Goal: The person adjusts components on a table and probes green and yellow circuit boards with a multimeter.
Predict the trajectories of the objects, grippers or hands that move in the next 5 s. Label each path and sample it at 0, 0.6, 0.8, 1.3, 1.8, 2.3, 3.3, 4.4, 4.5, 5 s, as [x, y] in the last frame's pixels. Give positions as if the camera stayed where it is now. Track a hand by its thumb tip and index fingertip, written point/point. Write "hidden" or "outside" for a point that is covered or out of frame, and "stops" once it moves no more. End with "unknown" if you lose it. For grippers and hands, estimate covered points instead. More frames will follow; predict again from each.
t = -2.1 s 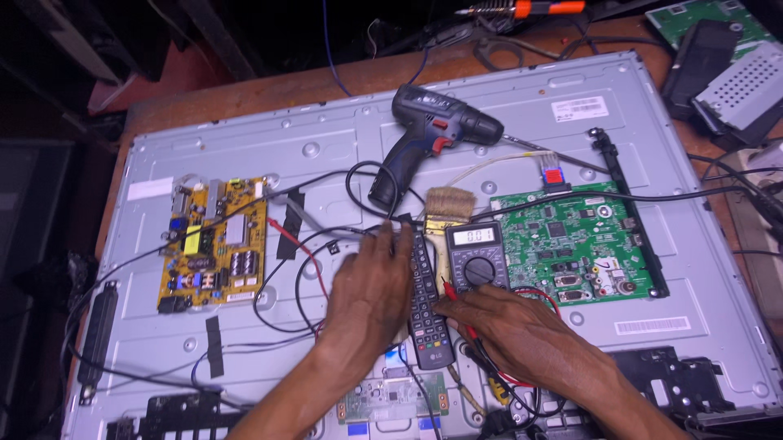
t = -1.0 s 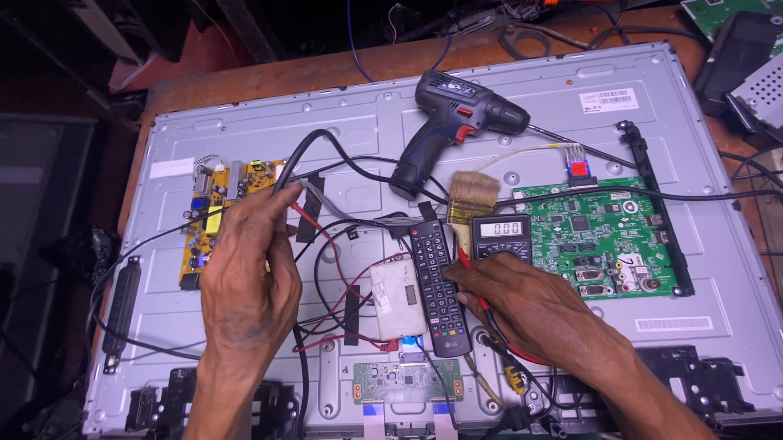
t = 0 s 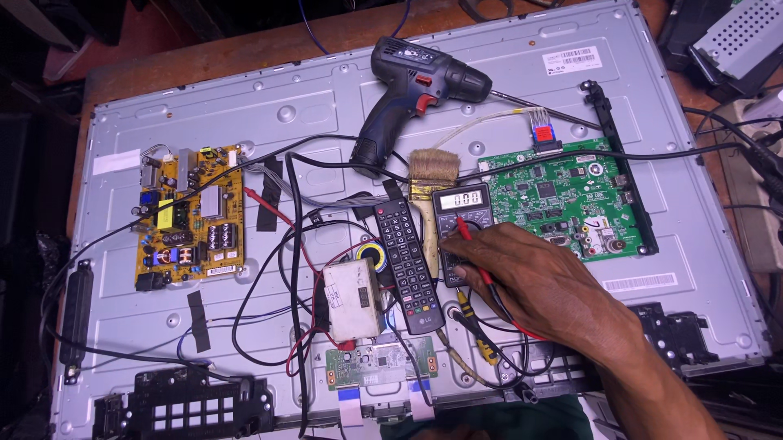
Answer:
red multimeter probe: [475, 253] [473, 320] [493, 352] [538, 404] [530, 400] [548, 416] [506, 347] [468, 257] [472, 258] [469, 237]
thick black power cord: [296, 202] [296, 264] [293, 274] [297, 305] [303, 329] [315, 384] [383, 415] [300, 201] [298, 201] [306, 192]
left hand: outside/[484, 432] outside/[468, 439] [444, 439]/[469, 425] outside/[499, 439] outside outside [360, 383]/[333, 350] [144, 332]/[153, 303] [147, 330]/[152, 303] [156, 322]/[148, 306]
right hand: [464, 280]/[441, 251] [478, 334]/[452, 331] [506, 375]/[468, 363] [563, 421]/[512, 413] [561, 420]/[509, 418] outside/[521, 429] [489, 363]/[468, 306] [438, 261]/[425, 221] [443, 261]/[430, 224] [450, 247]/[436, 213]

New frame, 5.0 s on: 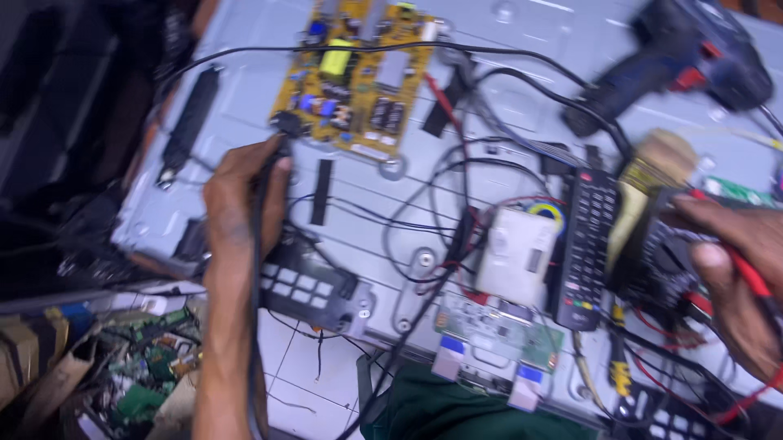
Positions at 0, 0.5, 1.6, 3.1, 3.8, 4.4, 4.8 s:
red multimeter probe: [740, 259] [439, 199] [354, 199] [344, 177] [347, 178] [463, 182] outside
thick black power cord: [467, 110] [481, 91] [473, 102] [480, 92] [483, 89] [505, 65] [505, 65]
left hand: [286, 167]/[282, 145] [286, 165]/[285, 140] [276, 156]/[271, 139] [291, 154]/[299, 135] [300, 152]/[295, 143] [239, 149]/[251, 118] [578, 341]/[606, 276]
right hand: [710, 258]/[683, 210] [418, 199]/[386, 173] [357, 208]/[317, 184] [334, 193]/[327, 179] [343, 197]/[331, 182] [446, 200]/[427, 167] [780, 331]/[774, 244]

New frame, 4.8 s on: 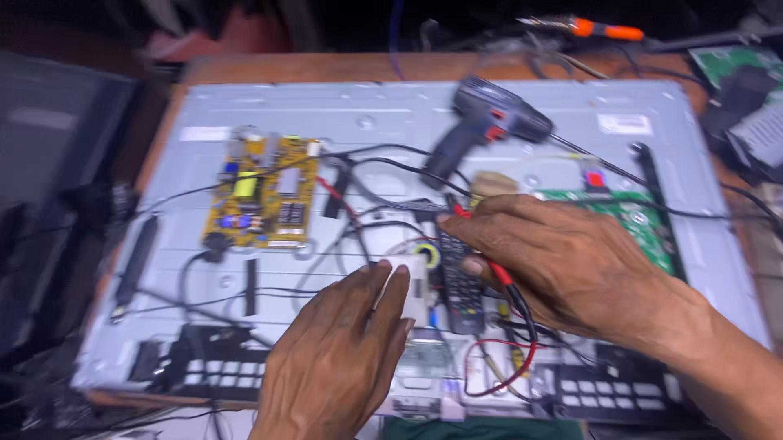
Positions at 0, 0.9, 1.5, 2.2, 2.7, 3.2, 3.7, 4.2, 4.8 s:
red multimeter probe: [489, 259] [711, 293] [686, 210] [689, 225] [623, 263] [635, 235] [627, 230] [627, 228] [624, 238]
black digital multimeter: [523, 221] [523, 221] [523, 221] [499, 261] [532, 252] [575, 221] [560, 217] [560, 220] [549, 230]
left hand: [406, 326]/[402, 277] [588, 275]/[586, 220] [548, 277]/[546, 216] [538, 224]/[554, 207] [567, 218]/[579, 191] [601, 167]/[591, 169] [563, 195]/[568, 198] [596, 202]/[586, 227] [552, 184]/[593, 203]
right hand: [471, 275]/[446, 229] [682, 287]/[670, 258] [665, 208]/[644, 190] [670, 224]/[642, 220] [609, 261]/[580, 245] [600, 229]/[594, 213] [592, 230]/[586, 216] [584, 234]/[588, 212] [583, 247]/[591, 220]

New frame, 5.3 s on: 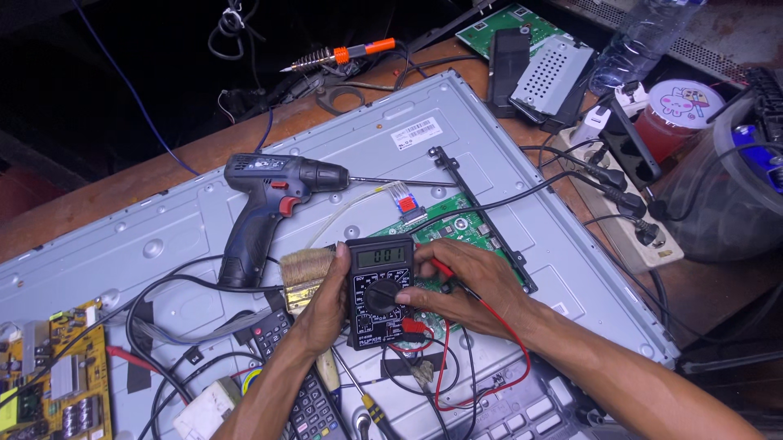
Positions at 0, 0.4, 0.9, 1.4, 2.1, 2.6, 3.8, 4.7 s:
red multimeter probe: [445, 271] [460, 283] [459, 335] [491, 260] [492, 247] [498, 236] [469, 264] [481, 247]
black digital multimeter: [382, 291] [360, 286] [346, 280] [351, 280] stops
left hand: [349, 251]/[399, 243] [313, 250]/[390, 250] [292, 244]/[369, 243] [300, 242]/[377, 245] [302, 242]/[376, 242] [296, 239]/[375, 247] [305, 241]/[377, 248] [306, 241]/[377, 248]
right hand: [403, 303]/[413, 270] [413, 310]/[429, 291] [422, 340]/[442, 341] [468, 256]/[451, 251] [464, 251]/[449, 236] [481, 241]/[460, 245] [449, 271]/[443, 265] [463, 249]/[448, 240]

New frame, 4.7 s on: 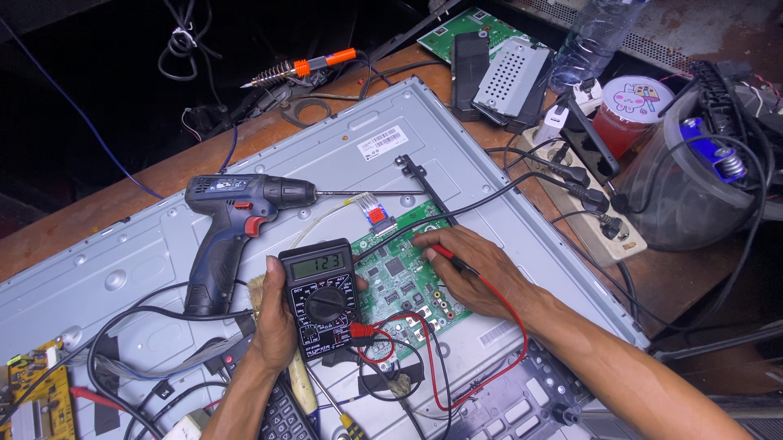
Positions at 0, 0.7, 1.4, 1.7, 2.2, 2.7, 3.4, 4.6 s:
red multimeter probe: [449, 255] [453, 250] [478, 233] [465, 251] stops
left hand: [271, 264]/[348, 264] [267, 262]/[347, 264] [266, 263]/[346, 266] [265, 265]/[350, 264] [283, 275]/[354, 269] stops
right hand: [431, 259]/[417, 251] [438, 256]/[425, 251] [466, 240]/[451, 237] [452, 257]/[437, 257] [448, 257]/[440, 270] [457, 260]/[450, 272] stops

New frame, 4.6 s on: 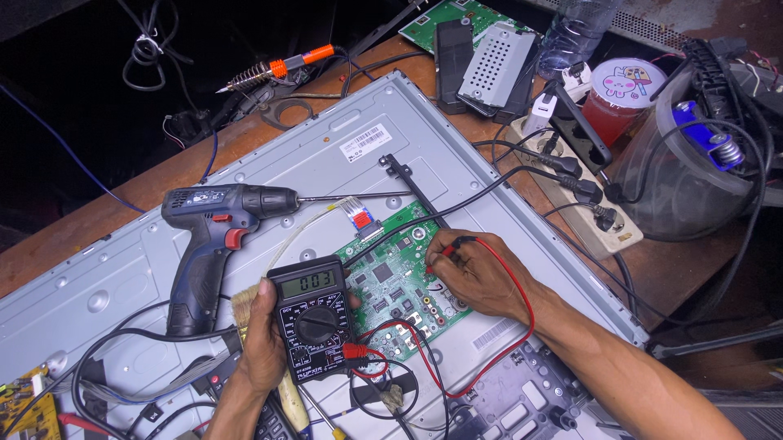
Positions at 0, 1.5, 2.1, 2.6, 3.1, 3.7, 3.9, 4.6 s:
red multimeter probe: [449, 251] [446, 293] [370, 349] [372, 347] [389, 339] [467, 304] [469, 299] [465, 291]
black digital multimeter: [314, 320] [315, 317] [331, 325] [334, 324] [331, 318] [330, 329] stops
left hand: [264, 286]/[339, 279] [264, 284]/[337, 277] [286, 310]/[352, 293] [303, 317]/[341, 283] [284, 314]/[342, 295] [286, 302]/[346, 291] [292, 300]/[356, 278] [289, 299]/[351, 285]
right hand: [442, 265]/[434, 279] [409, 288]/[397, 269] [333, 353]/[350, 342] [348, 338]/[360, 341] [351, 354]/[365, 340] [446, 306]/[434, 289] [445, 301]/[438, 288] [441, 298]/[428, 283]

